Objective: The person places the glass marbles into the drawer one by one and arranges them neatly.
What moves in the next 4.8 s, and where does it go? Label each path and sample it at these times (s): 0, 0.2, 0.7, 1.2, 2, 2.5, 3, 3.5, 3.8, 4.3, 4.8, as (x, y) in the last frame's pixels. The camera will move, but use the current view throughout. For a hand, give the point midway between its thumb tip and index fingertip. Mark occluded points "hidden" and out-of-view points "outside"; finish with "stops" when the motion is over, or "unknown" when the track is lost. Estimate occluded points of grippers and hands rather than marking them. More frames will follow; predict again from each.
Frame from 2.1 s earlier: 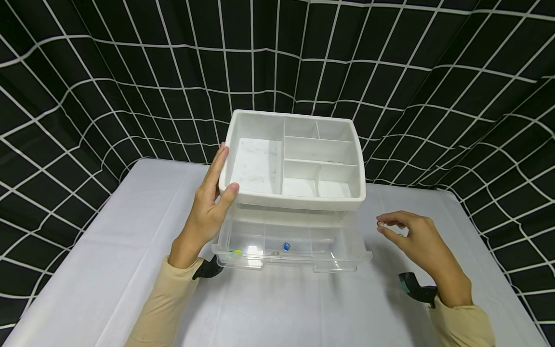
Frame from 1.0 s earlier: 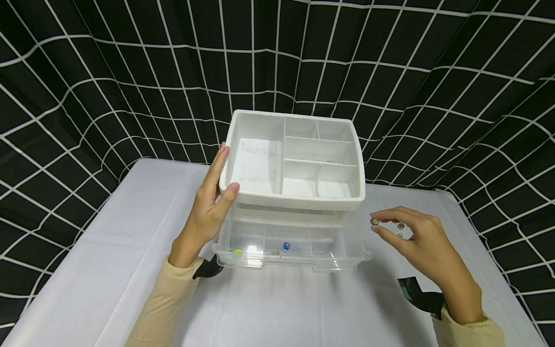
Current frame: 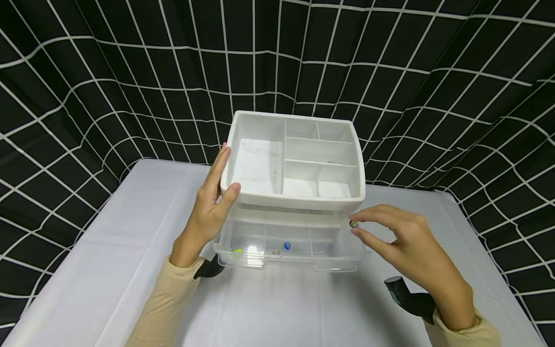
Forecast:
amber swirl glass marble: (354, 224) (345, 228) (328, 231) (319, 232) (314, 238) (291, 248) stops
right hand: (358, 229) (350, 233) (333, 237) (325, 238) (319, 243) (320, 239) (335, 231) (357, 233) (368, 235) (387, 236) (404, 230)

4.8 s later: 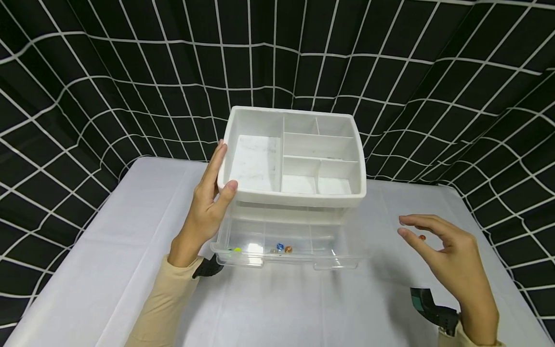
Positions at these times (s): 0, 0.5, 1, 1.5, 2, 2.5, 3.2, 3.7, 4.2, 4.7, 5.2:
yellow-orange swirl glass marble: (423, 253) (423, 253) (423, 253) (423, 253) (423, 253) (423, 253) (421, 255) (419, 256) (415, 253) (410, 248) (404, 244)
right hand: (406, 227) (412, 223) (421, 228) (423, 235) (423, 242) (424, 249) (424, 257) (422, 258) (419, 254) (413, 249) (406, 246)

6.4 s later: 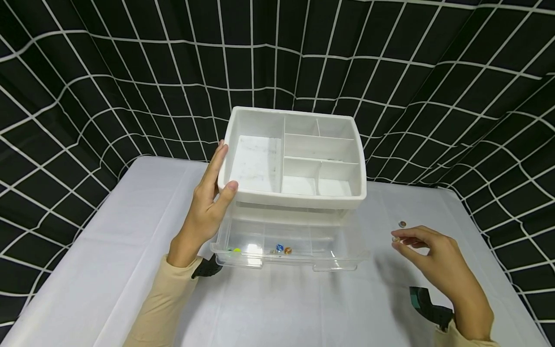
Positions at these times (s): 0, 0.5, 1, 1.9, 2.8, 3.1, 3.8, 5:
yellow-orange swirl glass marble: (396, 240) (392, 240) (387, 237) (362, 228) (326, 230) (320, 231) (312, 235) (287, 244)
right hand: (398, 239) (394, 242) (392, 241) (367, 235) (331, 235) (325, 234) (316, 239) (328, 232)

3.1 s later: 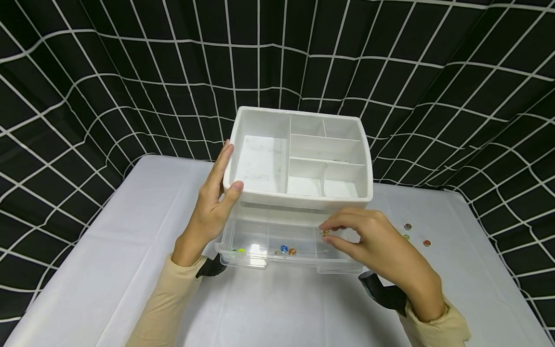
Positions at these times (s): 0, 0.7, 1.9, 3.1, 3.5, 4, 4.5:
yellow-orange swirl glass marble: (325, 232) (317, 237) (292, 245) stops
right hand: (331, 236) (321, 241) (333, 233) (378, 227) (404, 229) (425, 224) (432, 223)

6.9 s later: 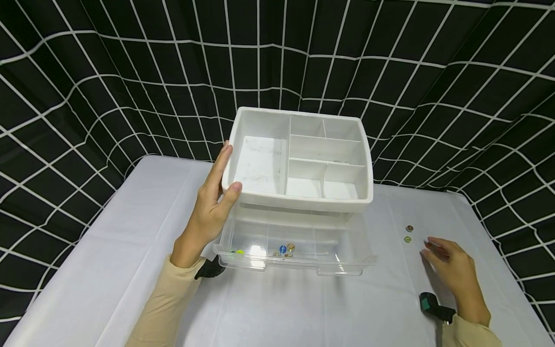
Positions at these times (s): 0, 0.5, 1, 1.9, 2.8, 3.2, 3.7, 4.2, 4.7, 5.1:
red glass marble: (428, 245) (426, 249) (424, 250) (425, 242) (423, 236) (421, 233) (418, 232) (414, 231) (410, 232) (402, 233)
right hand: (433, 246) (431, 250) (431, 251) (431, 243) (426, 236) (424, 233) (421, 233) (417, 232) (414, 234) (406, 235)

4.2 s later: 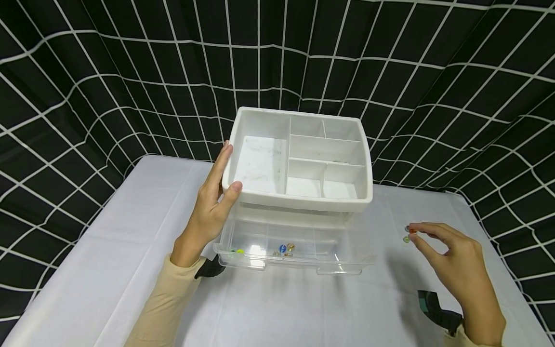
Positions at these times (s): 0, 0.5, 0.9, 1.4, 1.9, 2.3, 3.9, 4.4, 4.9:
red glass marble: (413, 230) (408, 231) (399, 232) (390, 227) (374, 222) (356, 223) (313, 237) (309, 242) (298, 252)
right hand: (416, 231) (412, 233) (405, 235) (396, 231) (376, 223) (361, 227) (316, 241) (311, 248) (313, 241)

